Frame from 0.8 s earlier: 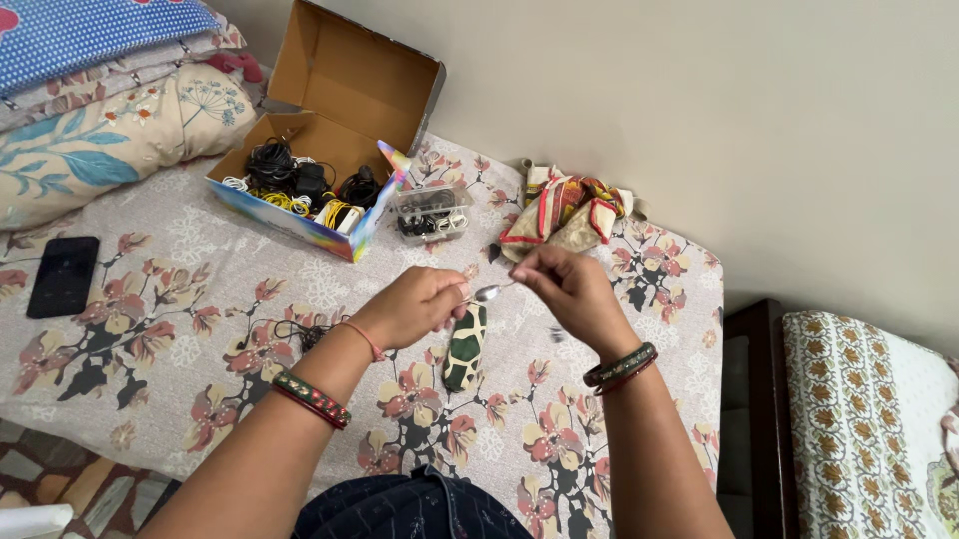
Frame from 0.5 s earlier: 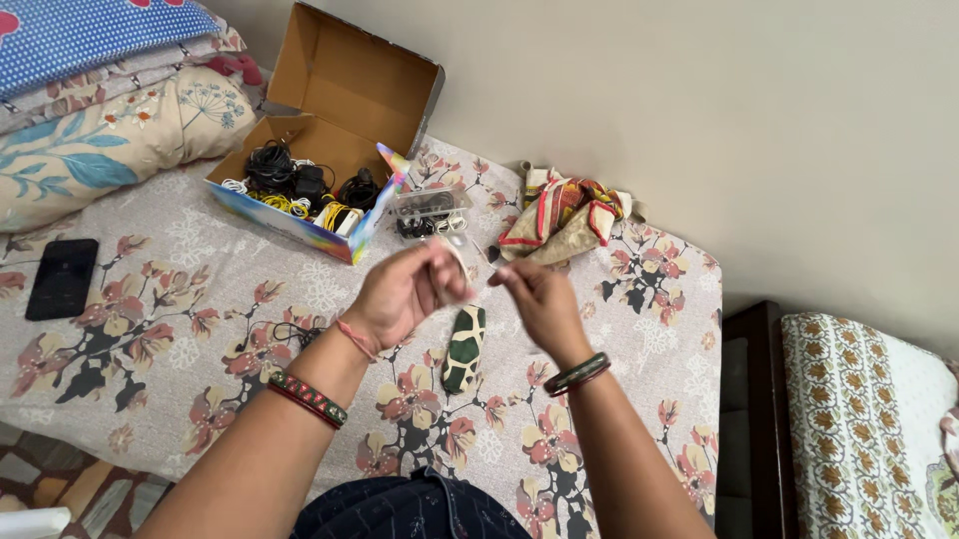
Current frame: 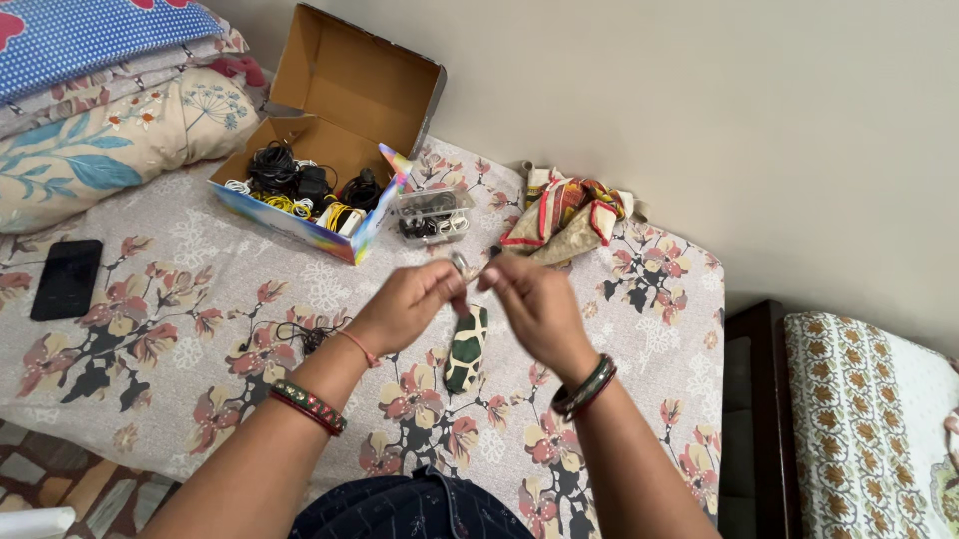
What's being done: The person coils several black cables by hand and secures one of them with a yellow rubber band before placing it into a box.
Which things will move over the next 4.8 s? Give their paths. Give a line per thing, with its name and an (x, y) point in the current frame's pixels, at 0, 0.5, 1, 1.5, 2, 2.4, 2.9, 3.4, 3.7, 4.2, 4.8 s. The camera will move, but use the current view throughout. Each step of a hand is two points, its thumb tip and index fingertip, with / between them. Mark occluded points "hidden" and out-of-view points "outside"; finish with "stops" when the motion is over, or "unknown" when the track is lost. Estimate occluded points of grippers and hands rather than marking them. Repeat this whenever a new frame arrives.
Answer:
white earphone cable: (463, 269) (473, 290) (460, 272) (467, 273) (465, 273) (473, 278) (475, 276) (460, 263) (467, 263) (451, 246) (495, 288)
left hand: (458, 278)/(455, 300) (458, 280)/(435, 305) (436, 248)/(427, 280) (458, 262)/(463, 288) (459, 254)/(453, 267) (463, 272)/(463, 261) (457, 263)/(466, 261) (446, 252)/(439, 249) (451, 248)/(447, 252) (439, 238)/(434, 236) (487, 299)/(471, 296)
right hand: (488, 274)/(485, 290) (495, 269)/(495, 277) (488, 271)/(481, 271) (475, 284)/(471, 291) (479, 272)/(488, 277) (483, 279)/(492, 284) (505, 272)/(489, 265) (469, 296)/(463, 295) (473, 296)/(465, 297) (456, 304)/(455, 300) (513, 260)/(509, 266)

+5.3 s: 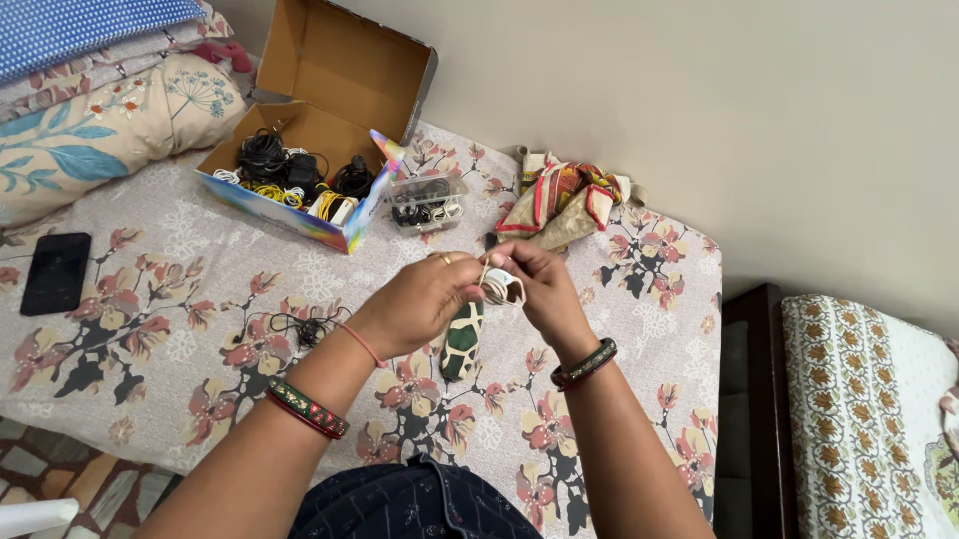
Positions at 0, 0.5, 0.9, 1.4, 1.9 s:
white earphone cable: (499, 284) (449, 268) (477, 309) (449, 290) (400, 275)
left hand: (481, 292)/(472, 282) (451, 260)/(432, 254) (460, 304)/(456, 298) (434, 287)/(438, 263) (381, 267)/(383, 251)
right hand: (497, 259)/(488, 262) (455, 293)/(457, 280) (476, 294)/(477, 283) (466, 288)/(451, 273) (398, 277)/(395, 266)

